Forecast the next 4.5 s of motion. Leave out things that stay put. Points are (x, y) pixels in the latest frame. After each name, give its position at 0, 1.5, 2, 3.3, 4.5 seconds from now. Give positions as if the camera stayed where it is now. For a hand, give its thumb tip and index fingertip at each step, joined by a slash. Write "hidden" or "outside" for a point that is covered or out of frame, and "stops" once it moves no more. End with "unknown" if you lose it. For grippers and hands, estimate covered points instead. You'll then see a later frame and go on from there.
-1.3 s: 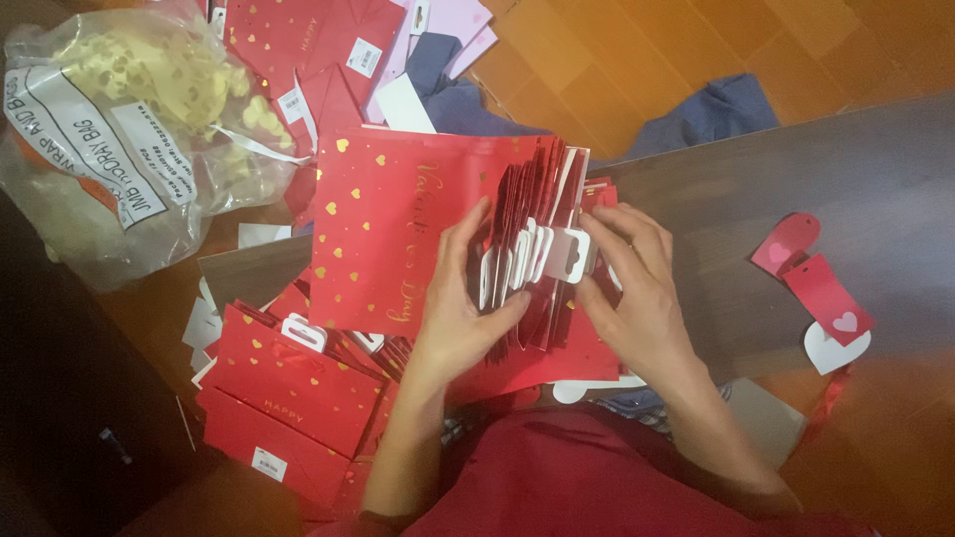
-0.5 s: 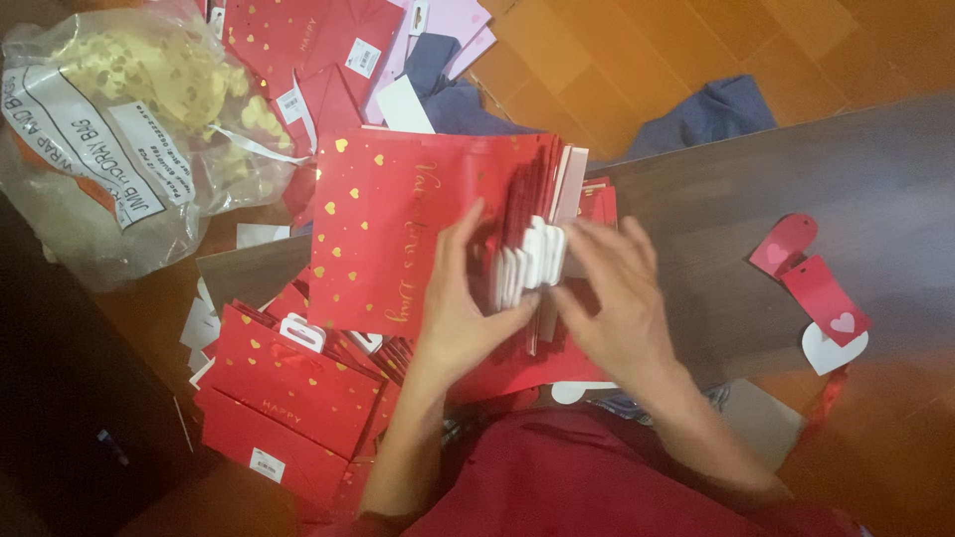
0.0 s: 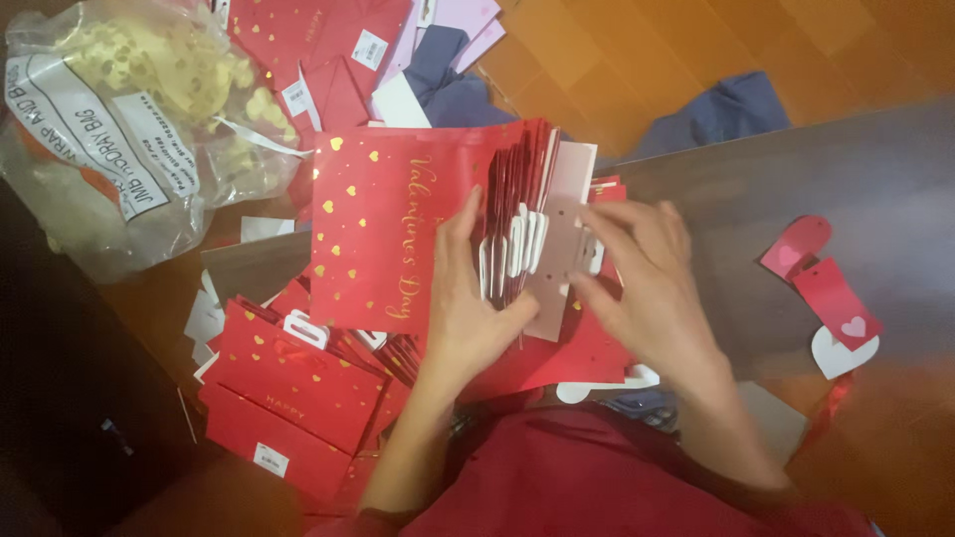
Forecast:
left hand: (530, 291)/(470, 190) (516, 281)/(462, 178) (546, 302)/(483, 189) (533, 289)/(479, 189) (513, 277)/(462, 192)
right hand: (573, 281)/(585, 214) (565, 276)/(567, 212) (556, 302)/(562, 244) (552, 300)/(566, 231) (513, 342)/(523, 273)

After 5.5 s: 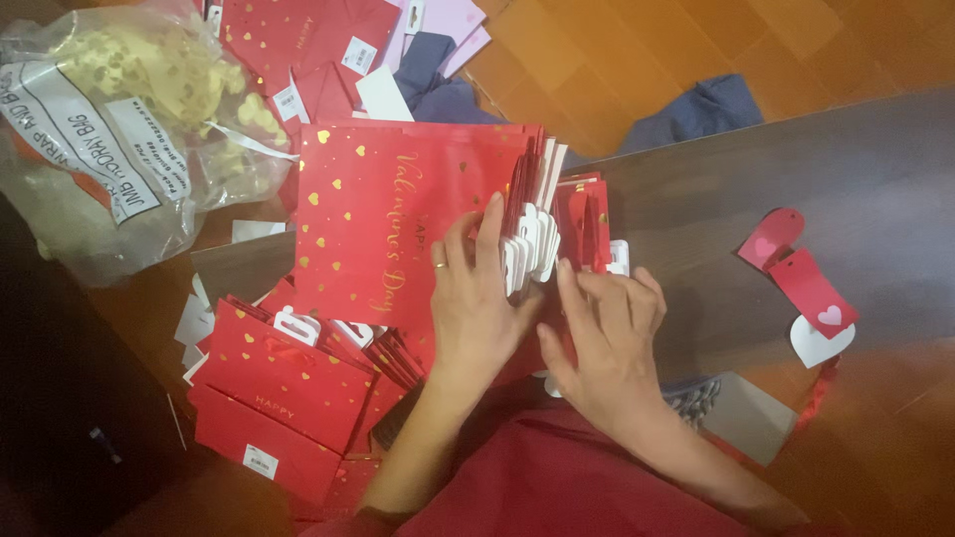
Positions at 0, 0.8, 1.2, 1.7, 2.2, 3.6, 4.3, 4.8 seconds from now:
left hand: (531, 289)/(492, 199) (543, 299)/(496, 200) (583, 343)/(497, 207) (556, 304)/(518, 207) (539, 313)/(510, 216) (563, 313)/(513, 217) (555, 304)/(513, 218) (534, 299)/(498, 211)
right hand: (548, 330)/(564, 269) (534, 376)/(569, 296) (548, 364)/(632, 282) (602, 300)/(630, 254) (627, 278)/(636, 262) (638, 277)/(634, 270) (641, 272)/(645, 262) (638, 298)/(622, 262)

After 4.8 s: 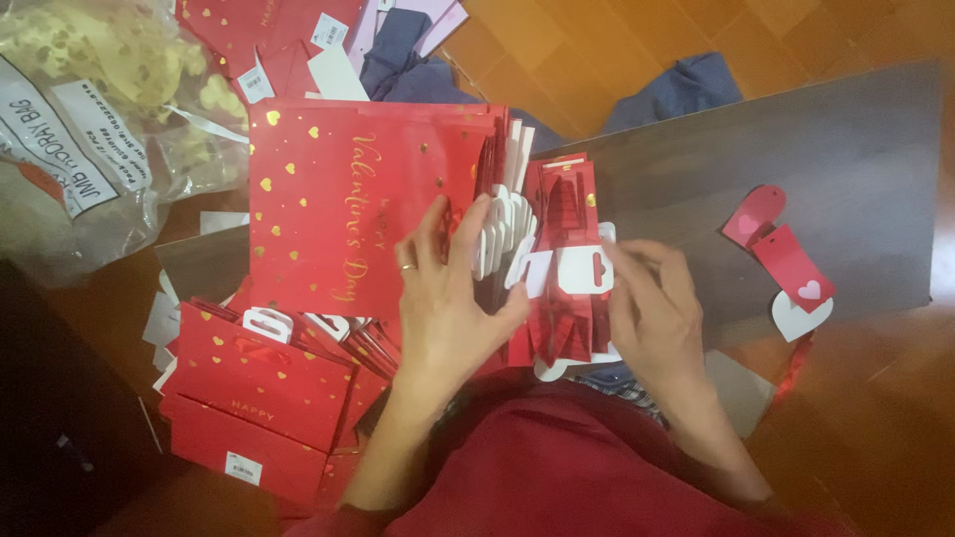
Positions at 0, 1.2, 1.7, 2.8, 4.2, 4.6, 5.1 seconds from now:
left hand: (517, 288)/(480, 197) (560, 296)/(490, 196) (535, 288)/(496, 197) (533, 292)/(501, 201) (578, 301)/(501, 199) (578, 323)/(502, 197) (539, 300)/(510, 198)
right hand: (620, 285)/(605, 249) (601, 298)/(594, 272) (629, 279)/(619, 255) (600, 234)/(608, 230) (586, 319)/(602, 260) (575, 334)/(573, 292) (582, 315)/(588, 268)

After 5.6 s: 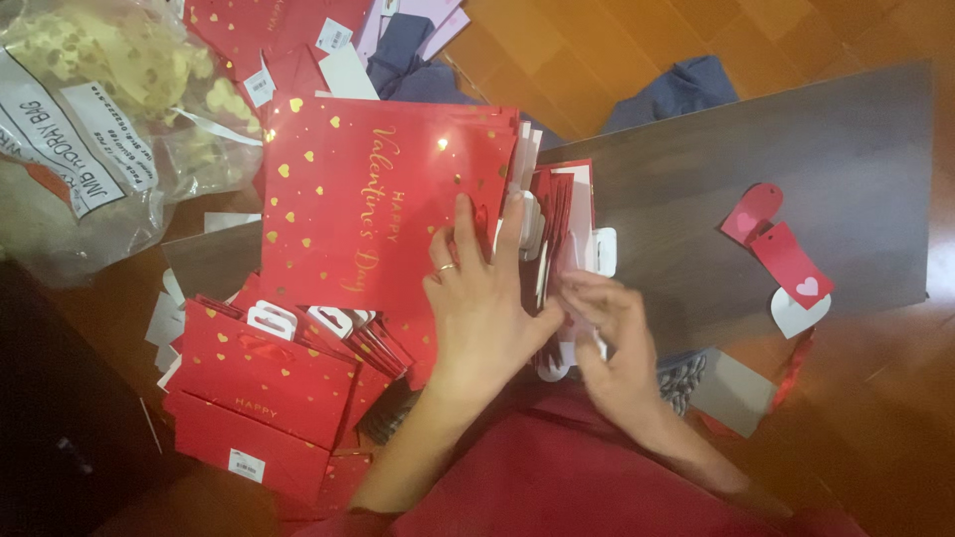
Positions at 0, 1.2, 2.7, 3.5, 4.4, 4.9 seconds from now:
stack of red Valentine's Day gift bags: (392, 210) (399, 210) (413, 229) (413, 229) (448, 341) (446, 315)
left hand: (551, 307)/(511, 198) (556, 305)/(536, 196) (560, 341)/(498, 254) (561, 358)/(519, 281) (483, 496)/(476, 491) outside
right hand: (585, 333)/(587, 288) (604, 307)/(609, 248) (536, 200)/(568, 115) (498, 180)/(507, 73) (576, 369)/(577, 311) (592, 308)/(598, 258)

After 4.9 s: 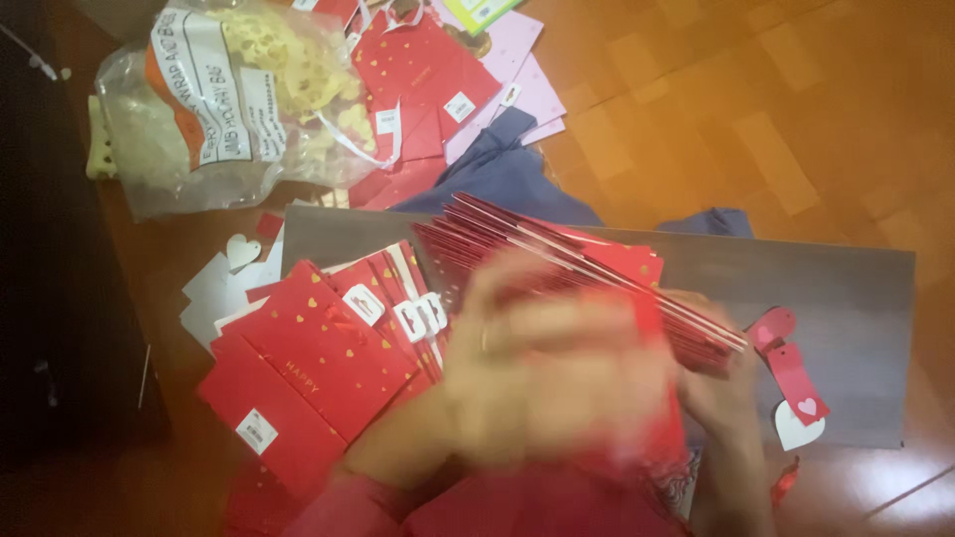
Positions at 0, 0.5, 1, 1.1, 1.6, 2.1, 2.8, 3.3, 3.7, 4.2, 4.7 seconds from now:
stack of red Valentine's Day gift bags: (575, 288) (574, 295) (574, 298) (568, 299) (558, 300) (567, 260) (549, 331) (546, 346) (542, 358) (551, 355) (565, 222)
left hand: (609, 387)/(652, 386) (637, 369)/(618, 348) (644, 365)/(618, 337) (638, 354)/(627, 318) (630, 358)/(645, 298) (676, 273)/(682, 232) (607, 318)/(588, 239) (602, 327)/(555, 278) (603, 327)/(572, 282) (618, 319)/(599, 271) (636, 245)/(640, 215)
right hand: (646, 337)/(658, 300) (645, 351)/(730, 265) (767, 366)/(751, 361) (884, 367)/(902, 346) (637, 396)/(749, 316) (720, 283)/(718, 260) (621, 286)/(657, 242) (610, 287)/(648, 243) (609, 293)/(644, 247) (619, 290)/(629, 255) (655, 248)/(704, 193)

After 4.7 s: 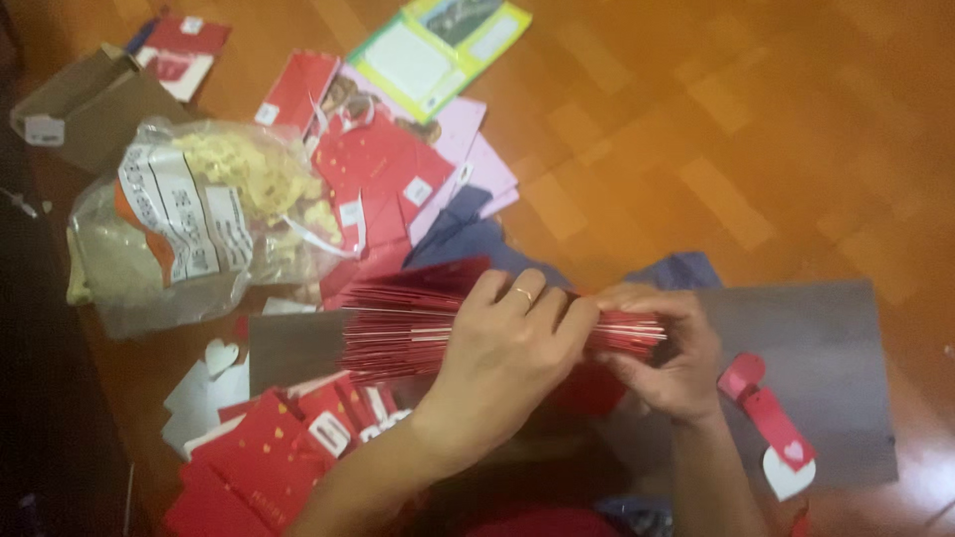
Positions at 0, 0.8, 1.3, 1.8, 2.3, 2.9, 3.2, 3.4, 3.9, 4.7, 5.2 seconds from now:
stack of red Valentine's Day gift bags: (500, 328) (503, 340) (492, 342) (508, 322) (519, 321) (507, 315) (512, 307) (513, 313) (527, 328) stops
left hand: (570, 341)/(567, 316) (544, 371)/(548, 322) (540, 354)/(551, 336) (529, 420)/(539, 395) (567, 364)/(561, 353) (582, 323)/(566, 318) (549, 322)/(544, 310) (491, 314)/(479, 287) (517, 369)/(513, 334) (503, 337)/(505, 301) (507, 330)/(501, 291)
right hand: (588, 344)/(620, 292) (561, 390)/(666, 274) (560, 355)/(558, 315) (555, 427)/(539, 417) (629, 343)/(657, 303) (594, 300)/(603, 260) (577, 316)/(593, 270) (522, 318)/(516, 297) (529, 329)/(533, 311) (518, 334)/(524, 328) (534, 317)/(540, 315)

